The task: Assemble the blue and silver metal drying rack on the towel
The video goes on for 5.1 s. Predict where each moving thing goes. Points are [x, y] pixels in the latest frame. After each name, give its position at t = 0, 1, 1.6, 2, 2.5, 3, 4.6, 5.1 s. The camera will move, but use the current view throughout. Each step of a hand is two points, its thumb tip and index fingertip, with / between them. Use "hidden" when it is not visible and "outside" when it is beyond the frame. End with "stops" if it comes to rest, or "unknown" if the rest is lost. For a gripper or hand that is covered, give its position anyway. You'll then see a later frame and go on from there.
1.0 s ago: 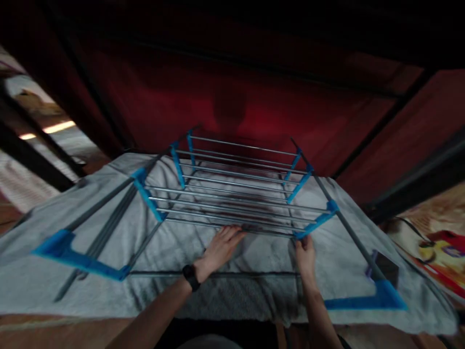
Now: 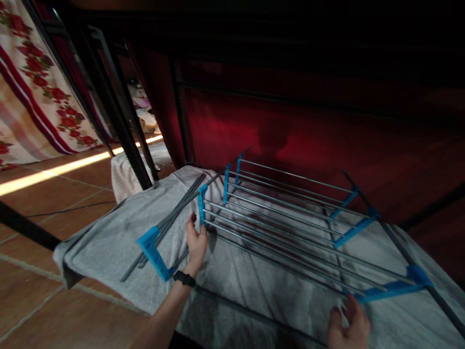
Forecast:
left hand: [202, 224]/[194, 213] [204, 202]/[207, 196] [202, 199]/[206, 198] stops

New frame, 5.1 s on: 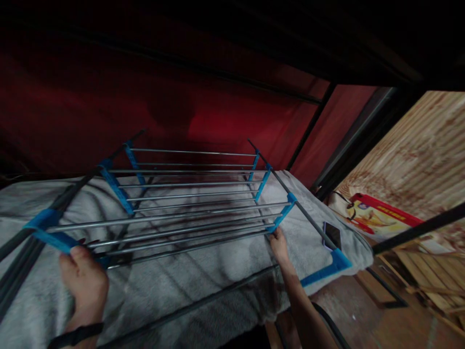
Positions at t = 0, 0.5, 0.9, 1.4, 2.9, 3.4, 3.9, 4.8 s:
blue and silver drying rack: [198, 206] [196, 208] [190, 213] [189, 212] [194, 210] [195, 206] stops
left hand: [87, 249]/[84, 259] [80, 254]/[84, 255] [90, 249]/[85, 248] stops

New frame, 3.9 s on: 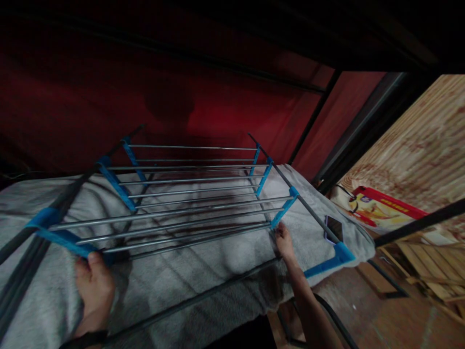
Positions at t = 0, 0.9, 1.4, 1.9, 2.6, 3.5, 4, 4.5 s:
left hand: [101, 255]/[98, 264] [140, 268]/[137, 256] [236, 236]/[241, 226] [243, 231]/[248, 227] [242, 229]/[248, 224] [243, 231]/[248, 223] [236, 234]/[247, 225] [247, 225]/[250, 217]

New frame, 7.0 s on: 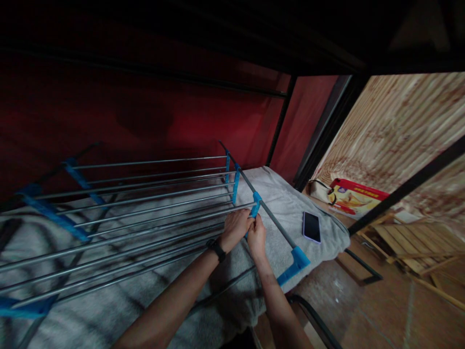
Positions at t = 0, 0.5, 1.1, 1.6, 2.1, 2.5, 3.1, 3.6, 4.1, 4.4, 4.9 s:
blue and silver drying rack: [161, 215] [159, 215] [166, 229] stops
left hand: [251, 219]/[250, 220] [252, 219]/[252, 219] [212, 270]/[221, 259] [56, 329]/[50, 321] [44, 327]/[56, 315] [49, 324]/[60, 316] [52, 323]/[60, 313] [50, 323]/[58, 314] [52, 323]/[60, 315] stops
right hand: [252, 223]/[249, 213] [250, 225]/[249, 215] [251, 237]/[259, 223] [203, 261]/[194, 254] [191, 263]/[188, 260] stops

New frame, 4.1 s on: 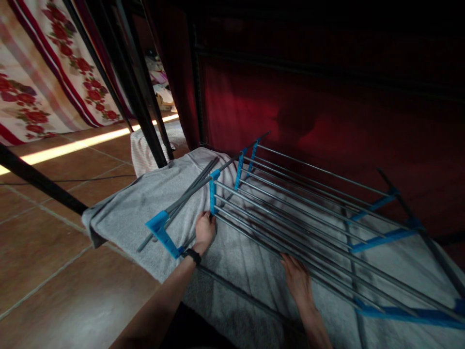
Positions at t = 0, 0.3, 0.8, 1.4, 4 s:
right hand: [283, 262]/[277, 256] [284, 263]/[278, 256] [284, 262]/[277, 256] [293, 281]/[290, 265] [388, 313]/[398, 304]

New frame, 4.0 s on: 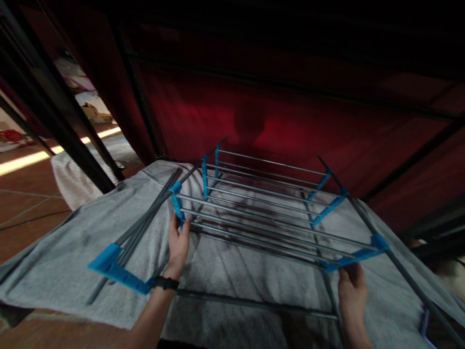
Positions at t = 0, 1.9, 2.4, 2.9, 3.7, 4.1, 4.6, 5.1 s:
long silver metal rod: [247, 302] [247, 302] [247, 302] [247, 302] [245, 297] [250, 303] [250, 312] [252, 315]
right hand: [339, 267]/[345, 256] [350, 261]/[367, 251] [352, 262]/[366, 250] [322, 288]/[330, 272] [288, 312]/[280, 299] [289, 316]/[284, 305] [292, 323]/[289, 311] [294, 328]/[289, 315]

